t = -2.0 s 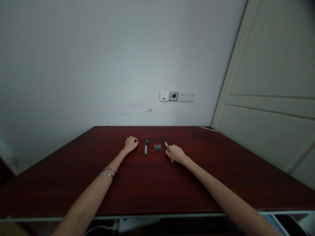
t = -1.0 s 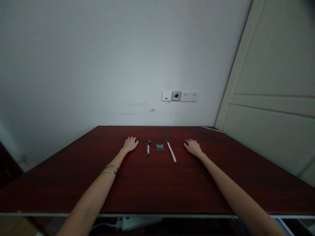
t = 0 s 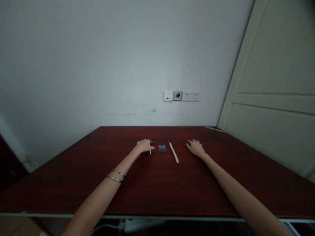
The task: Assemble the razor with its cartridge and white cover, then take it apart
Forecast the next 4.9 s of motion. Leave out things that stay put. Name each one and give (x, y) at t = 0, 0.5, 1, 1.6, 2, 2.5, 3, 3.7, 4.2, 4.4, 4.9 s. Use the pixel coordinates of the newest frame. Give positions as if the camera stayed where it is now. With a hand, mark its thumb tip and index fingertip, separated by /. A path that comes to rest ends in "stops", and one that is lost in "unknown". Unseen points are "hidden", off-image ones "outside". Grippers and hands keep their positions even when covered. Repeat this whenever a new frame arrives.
silver and black razor handle: (150, 150) (150, 150) (154, 137) (161, 139) (164, 139) (166, 140) (166, 145) stops
dark green razor cartridge: (152, 142) (152, 142) (156, 127) (164, 127) (166, 126) (165, 128) (166, 134) (163, 137) (158, 141) (151, 141) (152, 146)
left hand: (154, 148)/(148, 151) (151, 149)/(150, 148) (156, 136)/(153, 140) (162, 138)/(160, 142) (163, 138)/(160, 142) (152, 130)/(154, 136) (157, 129)/(164, 130) (161, 131)/(170, 133) (157, 131)/(166, 134) (151, 131)/(159, 135) (149, 132)/(156, 137)
right hand: (187, 144)/(187, 141) (187, 144)/(187, 141) (178, 135)/(175, 134) (163, 136)/(161, 135) (166, 135)/(166, 134) (165, 135)/(165, 136) (162, 137)/(164, 141) (165, 137)/(165, 144) stops

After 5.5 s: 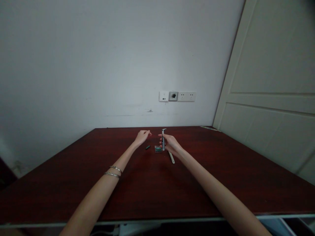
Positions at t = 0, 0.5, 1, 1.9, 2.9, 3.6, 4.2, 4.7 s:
silver and black razor handle: (163, 140) (160, 140) (160, 140) (157, 140) (157, 140) (156, 140) (154, 142) (155, 143)
white toothbrush: (170, 154) (170, 154) (170, 154) (170, 151) (171, 152) (169, 140) (167, 141) (170, 137)
left hand: (150, 132)/(152, 135) (155, 144)/(156, 137) (163, 144)/(163, 142) (160, 144)/(160, 142) (160, 144)/(160, 142) (159, 144)/(158, 144) (156, 146)/(157, 146) (157, 146)/(157, 146)
right hand: (162, 135)/(160, 136) (158, 138)/(158, 136) (158, 138)/(157, 136) (169, 147)/(169, 148) (168, 149)/(170, 147) (170, 143)/(167, 142) (172, 146)/(167, 139) (171, 146)/(166, 138)

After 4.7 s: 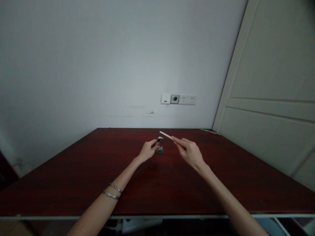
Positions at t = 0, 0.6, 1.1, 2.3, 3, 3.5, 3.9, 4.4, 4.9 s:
white toothbrush: (173, 138) (175, 137) (168, 145) (171, 143) (171, 145) (174, 143) (170, 149) (170, 146) (170, 150)
right hand: (174, 147)/(169, 139) (176, 145)/(172, 137) (173, 151)/(167, 142) (174, 152)/(169, 142) (176, 154)/(170, 143) (178, 153)/(171, 144) (176, 156)/(168, 147) (175, 153)/(169, 144) (177, 153)/(170, 144)

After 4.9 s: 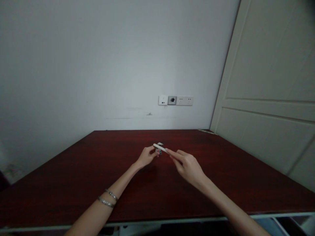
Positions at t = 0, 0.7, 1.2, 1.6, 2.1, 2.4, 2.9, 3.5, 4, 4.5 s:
white toothbrush: (167, 151) (169, 146) (164, 154) (170, 145) (167, 150) (168, 150) (167, 153) (171, 151) (171, 151) (170, 148)

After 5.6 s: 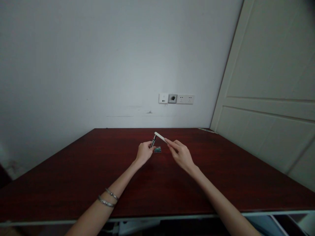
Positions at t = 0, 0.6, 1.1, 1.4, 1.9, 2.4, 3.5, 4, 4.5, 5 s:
white toothbrush: (166, 141) (174, 136) (171, 132) (164, 134) (168, 133) (171, 133) (165, 133) (169, 134) (170, 142) (169, 143)
right hand: (171, 146)/(167, 138) (176, 139)/(173, 133) (174, 135)/(169, 131) (169, 137)/(164, 132) (173, 136)/(166, 131) (175, 136)/(168, 131) (171, 136)/(165, 131) (173, 137)/(167, 132) (169, 137)/(167, 139) (166, 144)/(164, 146)

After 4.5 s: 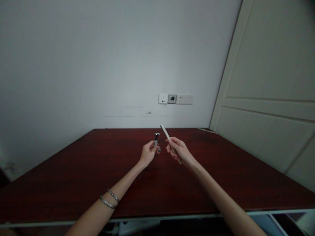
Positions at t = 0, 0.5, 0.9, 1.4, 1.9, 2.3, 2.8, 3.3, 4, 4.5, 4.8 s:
white toothbrush: (170, 142) (169, 144) (169, 148) (167, 150) (164, 157) (166, 156) (171, 146) (164, 154) (166, 154) (167, 151) (163, 156)
right hand: (169, 138)/(167, 140) (166, 145)/(164, 146) (166, 148)/(164, 150) (165, 149)/(163, 152) (164, 151)/(162, 155) (164, 150)/(163, 153) (167, 147)/(165, 148) (163, 151)/(161, 154) (164, 150)/(163, 153) (165, 149)/(164, 153) (162, 152)/(161, 156)

